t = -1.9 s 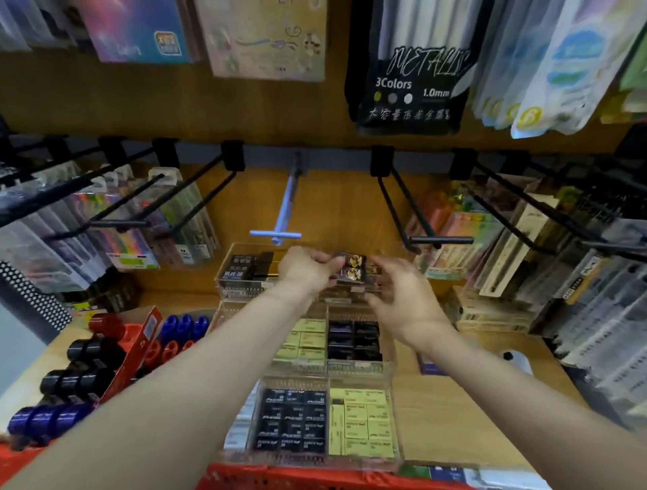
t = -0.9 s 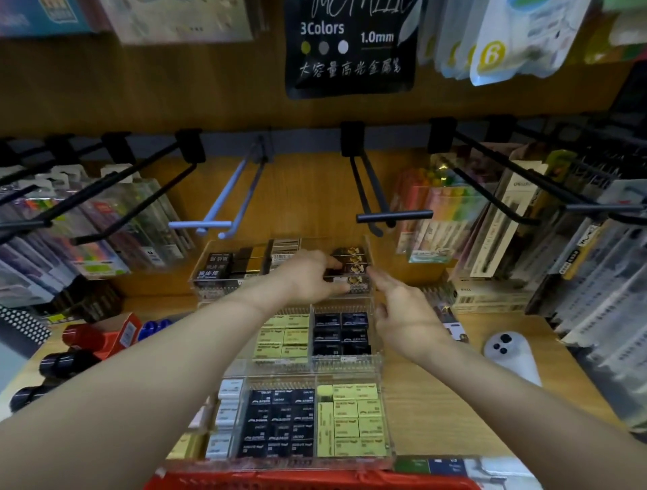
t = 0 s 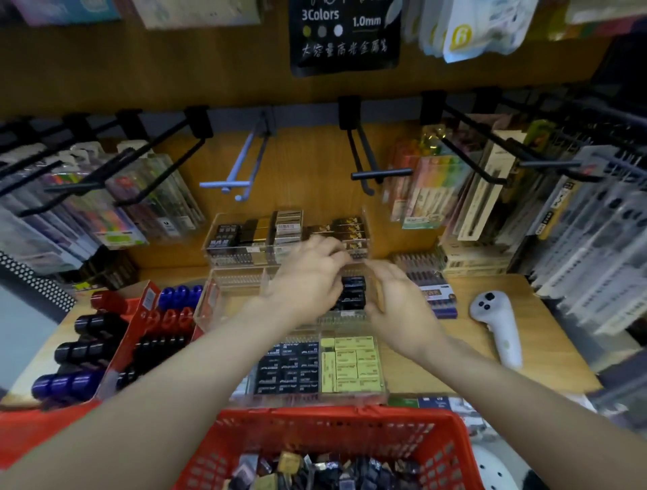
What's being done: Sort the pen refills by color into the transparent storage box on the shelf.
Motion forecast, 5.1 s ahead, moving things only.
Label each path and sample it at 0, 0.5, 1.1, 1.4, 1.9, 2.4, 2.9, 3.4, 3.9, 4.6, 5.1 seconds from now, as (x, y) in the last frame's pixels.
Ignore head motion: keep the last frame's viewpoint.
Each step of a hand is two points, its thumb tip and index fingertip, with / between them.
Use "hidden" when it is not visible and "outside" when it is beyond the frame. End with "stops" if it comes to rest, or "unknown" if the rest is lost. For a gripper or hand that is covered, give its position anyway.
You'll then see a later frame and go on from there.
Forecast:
black and gold small packs (second bunch): hidden hidden hidden hidden hidden hidden outside outside (362, 471) (357, 425) (334, 390)
black and gold small packs (third bunch): hidden hidden hidden hidden outside outside outside outside (292, 481) (250, 440) (257, 409)
left hand: (340, 273)/(352, 253) outside outside outside outside outside outside outside outside/(315, 452) (285, 423)/(292, 398) (282, 406)/(272, 364)
right hand: (369, 299)/(361, 258) outside outside outside outside outside outside outside (338, 482)/(348, 474) (298, 458)/(302, 380) (333, 384)/(324, 377)

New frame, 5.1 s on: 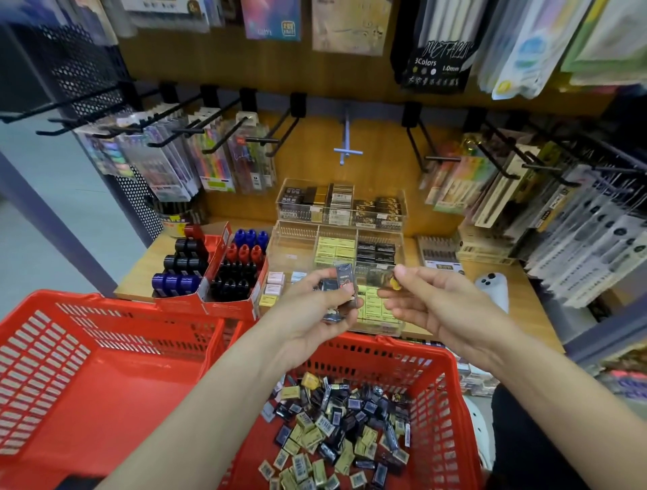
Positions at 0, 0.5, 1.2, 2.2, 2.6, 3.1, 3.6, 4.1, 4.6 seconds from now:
black and gold small packs (second bunch): (391, 281) (381, 268) (379, 281) (378, 194) (365, 200) stops
black and gold small packs (third bunch): (337, 293) (351, 307) (351, 308) (329, 205) (330, 206) hidden hidden hidden hidden
left hand: (356, 290)/(346, 271) (363, 284)/(361, 279) (368, 265)/(370, 268) (338, 202)/(341, 200) (342, 212)/(342, 208) (340, 226)/(353, 207) stops
right hand: (395, 273)/(383, 277) (388, 278)/(381, 276) (379, 289)/(376, 283) (373, 203)/(383, 190) (359, 210)/(367, 194) (364, 206)/(366, 196) (367, 204)/(362, 201) (375, 206)/(381, 204) (355, 204)/(362, 202)

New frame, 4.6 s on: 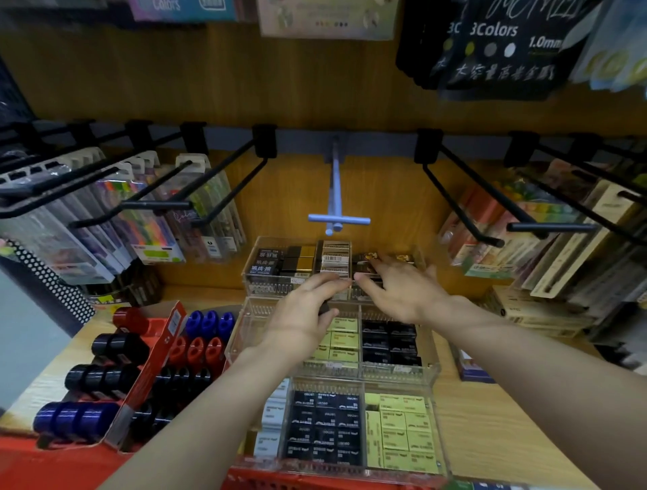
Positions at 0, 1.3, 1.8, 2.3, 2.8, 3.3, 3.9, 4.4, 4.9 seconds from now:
black and gold small packs (third bunch): hidden (320, 337) (385, 406) (388, 404) (387, 378) (397, 266) (374, 265) (375, 265) (393, 265)
left hand: (333, 306)/(350, 276) (323, 324)/(329, 290) (366, 462)/(367, 396) (390, 448)/(365, 392) (367, 379)/(375, 385) (343, 313)/(337, 260) (339, 322)/(340, 266) stops
right hand: (355, 271)/(363, 263) (315, 380)/(324, 352) (425, 445)/(392, 428) (417, 441)/(393, 418) (394, 444)/(392, 356) (389, 276)/(404, 257) (369, 281)/(372, 266) (371, 277)/(373, 272) (370, 282)/(374, 286)

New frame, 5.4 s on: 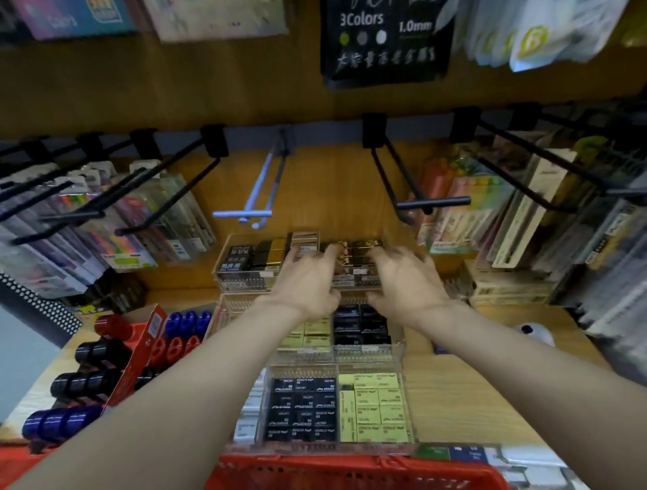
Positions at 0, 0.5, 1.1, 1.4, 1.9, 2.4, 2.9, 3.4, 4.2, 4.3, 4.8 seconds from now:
left hand: (335, 290)/(341, 247) (347, 299)/(348, 260) outside outside outside outside outside outside outside outside outside
right hand: (366, 291)/(368, 256) (364, 301)/(363, 263) outside outside outside outside outside outside outside outside outside

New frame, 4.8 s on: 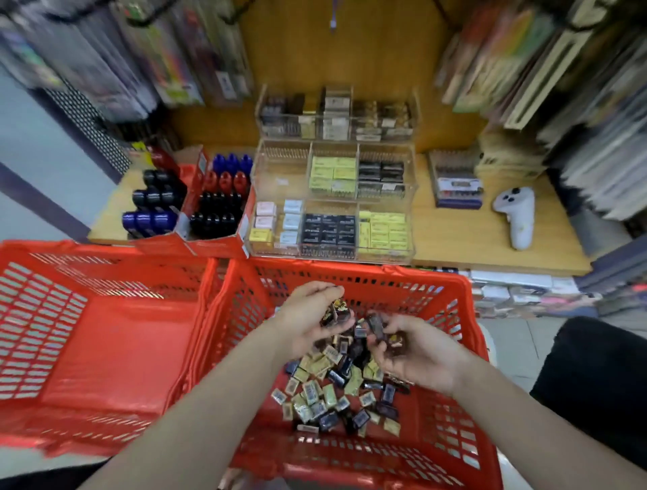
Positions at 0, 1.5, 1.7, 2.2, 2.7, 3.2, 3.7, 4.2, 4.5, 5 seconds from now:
black and gold small packs (fourth bunch): (386, 331) (394, 173) (381, 179) (384, 167) (384, 179) (373, 155) (365, 163) (405, 100) (379, 104) (371, 112)
black and gold small packs (fifth bunch): (337, 312) (345, 195) (331, 176) (340, 196) (355, 191) (346, 173) (326, 167) (323, 118) stops
left hand: (345, 290)/(344, 292) (355, 164)/(356, 177) (334, 154)/(335, 161) (345, 170)/(341, 175) (360, 161)/(360, 169) (349, 150)/(353, 154) (358, 147)/(361, 153) (338, 116)/(342, 101) (328, 120)/(337, 110) (337, 121)/(341, 106)
right hand: (377, 334)/(365, 321) (345, 187)/(347, 163) (368, 179)/(353, 158) (375, 177)/(372, 144) (381, 160)/(368, 160) (377, 175)/(374, 149) (373, 167)/(364, 145) (406, 103)/(415, 88) (376, 102)/(387, 98) (377, 111)/(379, 97)

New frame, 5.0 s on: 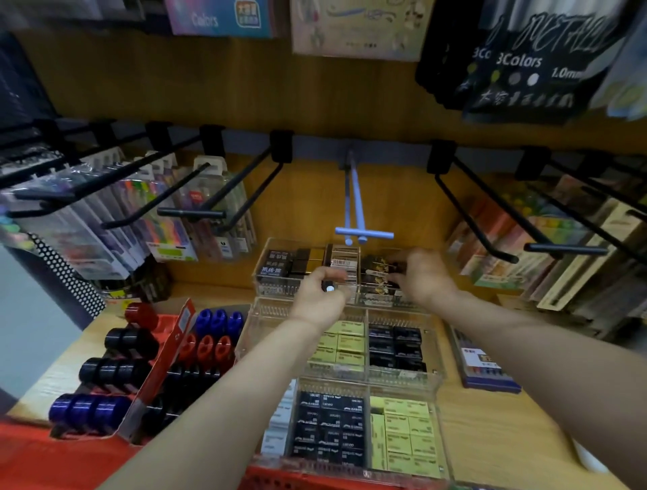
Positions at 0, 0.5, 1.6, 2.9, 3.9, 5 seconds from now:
black and gold small packs (fifth bunch): (329, 286) (353, 292) outside (412, 362) (410, 268) (425, 303)
left hand: (344, 288)/(349, 274) (357, 291)/(352, 260) (355, 459)/(355, 409) (389, 348)/(376, 339) (403, 259)/(388, 249) outside
right hand: (387, 273)/(388, 257) (368, 298)/(362, 296) outside/(428, 424) (414, 355)/(410, 327) (435, 298)/(439, 289) outside

